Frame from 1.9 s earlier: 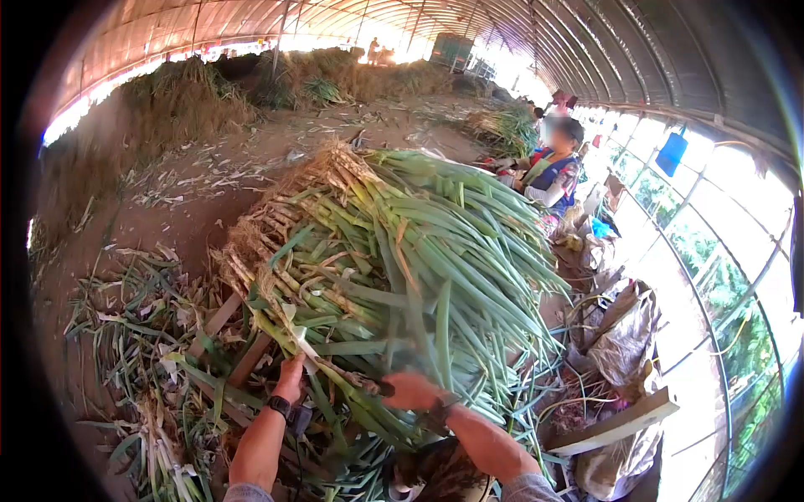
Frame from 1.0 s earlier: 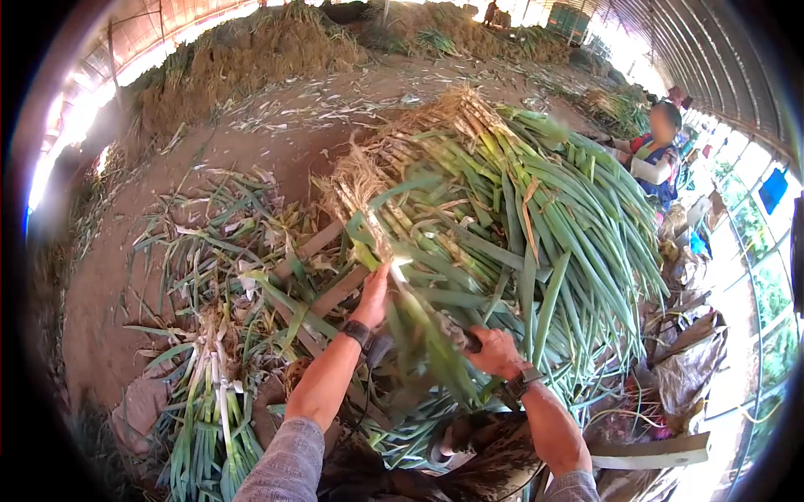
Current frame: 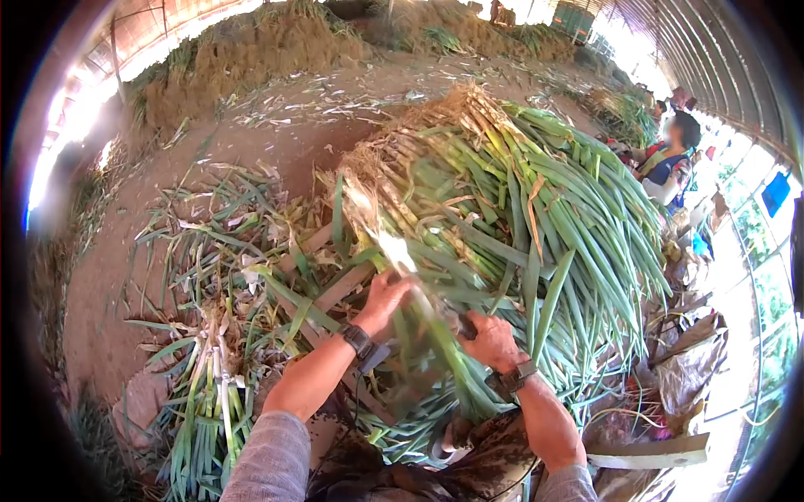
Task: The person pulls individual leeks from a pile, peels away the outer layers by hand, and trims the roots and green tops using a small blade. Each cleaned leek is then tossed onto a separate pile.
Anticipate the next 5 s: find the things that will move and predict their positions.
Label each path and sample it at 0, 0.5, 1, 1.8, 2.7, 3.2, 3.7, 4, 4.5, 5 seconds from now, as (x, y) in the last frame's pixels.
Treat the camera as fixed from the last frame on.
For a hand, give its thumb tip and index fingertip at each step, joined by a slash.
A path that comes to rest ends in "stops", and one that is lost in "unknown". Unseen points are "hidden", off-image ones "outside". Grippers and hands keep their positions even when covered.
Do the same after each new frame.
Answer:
small dark-handled blade tool: (457, 321) (454, 320) (449, 323) (455, 322) (423, 306) (434, 309) (466, 339) (465, 343) (442, 324) (417, 313)
thick leek with bushy roots: (433, 321) (434, 330) (426, 333) (403, 330) (231, 380) (173, 391) stops
slender leek: hidden hidden hidden hidden (383, 266) (374, 255) (393, 294) (406, 307) (410, 315) (414, 332)
left hand: (411, 276)/(411, 273) (412, 288)/(414, 290) (400, 294)/(405, 298) (355, 281)/(362, 277) (252, 275)/(250, 284) (374, 254)/(380, 259) (395, 291)/(398, 291) (390, 293)/(398, 292) (389, 295)/(394, 292) (405, 320)/(408, 320)
right hand: (458, 330)/(466, 320) (455, 331)/(463, 321) (453, 332)/(455, 315) (456, 336)/(462, 323) (423, 321)/(432, 310) (434, 323)/(446, 312) (468, 349)/(473, 335) (472, 353)/(479, 341) (446, 338)/(452, 328) (419, 322)/(425, 310)

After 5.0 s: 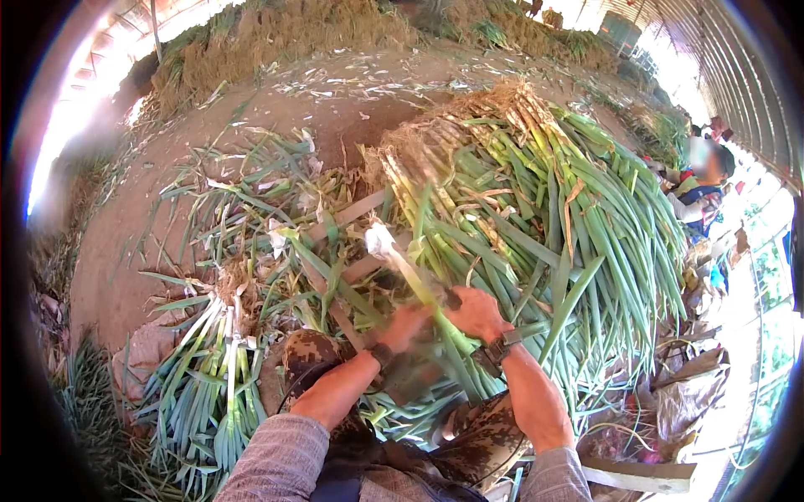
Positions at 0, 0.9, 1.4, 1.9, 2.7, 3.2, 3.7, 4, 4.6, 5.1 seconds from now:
small dark-handled blade tool: (446, 296) (432, 299) (429, 299) (443, 297) (432, 299) (476, 300) (485, 296) (490, 299) (514, 302) (533, 355)
slender leek: (438, 315) (431, 322) (429, 324) (410, 315) (378, 301) (152, 243) (209, 375) stops
long curved leek: hidden hidden hidden hidden hidden hidden hidden hidden (423, 254) (423, 318)
leek with pale green stalk: hidden hidden hidden hidden hidden hidden hidden hidden (445, 231) (441, 296)
leek with brownish stem: hidden hidden hidden hidden hidden hidden hidden hidden (436, 243) (430, 307)
left hand: (431, 303)/(433, 303) (431, 312)/(434, 313) (426, 318)/(433, 321) (412, 286)/(415, 305) (369, 258)/(374, 275) (81, 142)/(96, 150) (219, 252)/(219, 256) (395, 203)/(379, 209) (414, 189)/(419, 193) (407, 273)/(407, 277)
right hand: (447, 305)/(453, 295) (431, 308)/(442, 299) (429, 307)/(441, 301) (442, 309)/(446, 289) (433, 312)/(439, 293) (477, 315)/(486, 307) (480, 310)/(488, 311) (487, 311)/(492, 310) (513, 313)/(516, 300) (533, 370)/(538, 358)

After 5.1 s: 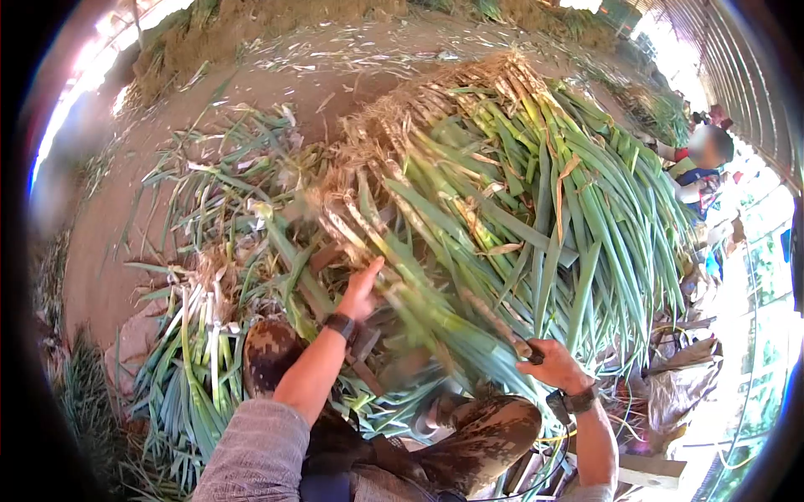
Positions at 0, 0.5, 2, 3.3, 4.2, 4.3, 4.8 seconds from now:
small dark-handled blade tool: (519, 346) (453, 326) (425, 330) (434, 327) (431, 275) (444, 273) (437, 274)
long curved leek: (402, 301) (398, 314) (379, 312) (388, 324) (379, 346) (367, 350) (376, 340)
leek with pale green stalk: (421, 279) (415, 287) (408, 283) (402, 290) (449, 271) (478, 273) (446, 311)
leek with brownish stem: (410, 290) (404, 298) (393, 297) (389, 308) (419, 316) stops
left hand: (382, 255)/(385, 258) (329, 217)/(351, 227) (326, 254)/(334, 256) (348, 258)/(351, 251) (347, 279)/(347, 278) (344, 294)/(343, 291) (345, 289)/(348, 288)
right hand: (518, 363)/(525, 349) (458, 337)/(466, 322) (433, 338)/(443, 330) (435, 338)/(443, 321) (425, 290)/(437, 279) (438, 279)/(449, 274) (418, 311)/(421, 294)

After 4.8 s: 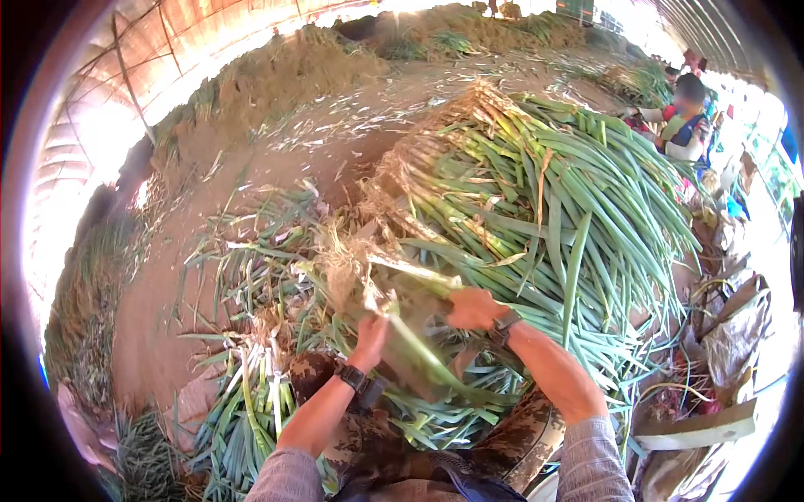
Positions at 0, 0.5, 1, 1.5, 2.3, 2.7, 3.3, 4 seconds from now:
small dark-handled blade tool: (461, 282) (455, 284) (447, 306) (433, 288) (433, 289) (439, 291) (474, 321) (507, 312)
long curved leek: (421, 351) (414, 351) (404, 334) (408, 332) (406, 328) (413, 321) (393, 332) (158, 358)
leek with pale green stalk: (459, 291) (467, 272) stops
left hand: (386, 312)/(389, 312) (387, 331)/(384, 324) (343, 255)/(375, 270) (355, 253)/(375, 277) (357, 255)/(374, 277) (366, 260)/(382, 267) (324, 259)/(345, 265) (91, 233)/(91, 237)
right hand: (446, 310)/(448, 298) (462, 291)/(470, 282) (457, 315)/(456, 297) (441, 299)/(441, 283) (436, 295)/(438, 279) (443, 298)/(445, 283) (480, 330)/(481, 319) (509, 327)/(518, 315)

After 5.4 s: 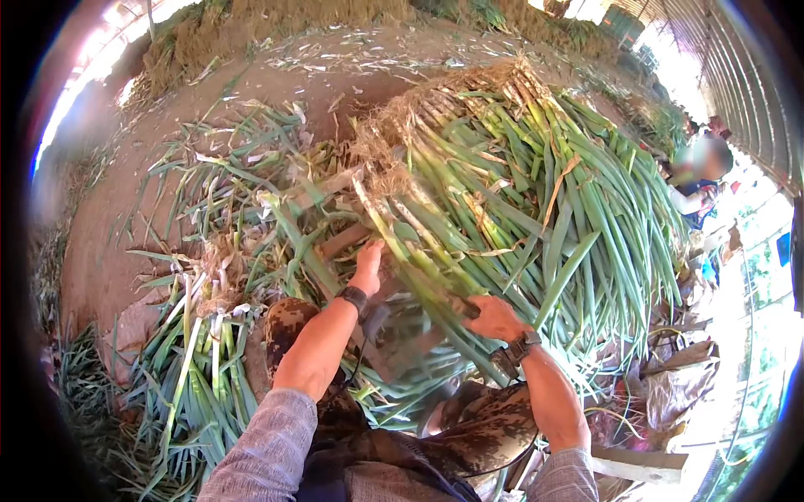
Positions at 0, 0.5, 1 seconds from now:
small dark-handled blade tool: (462, 306) (474, 292) (480, 297)
leek with brownish stem: (412, 267) (432, 257) (437, 254)
left hand: (381, 236)/(387, 237) (404, 231)/(414, 228) (420, 232)/(418, 231)
right hand: (463, 317)/(468, 303) (472, 307)/(480, 294) (481, 305)/(488, 300)

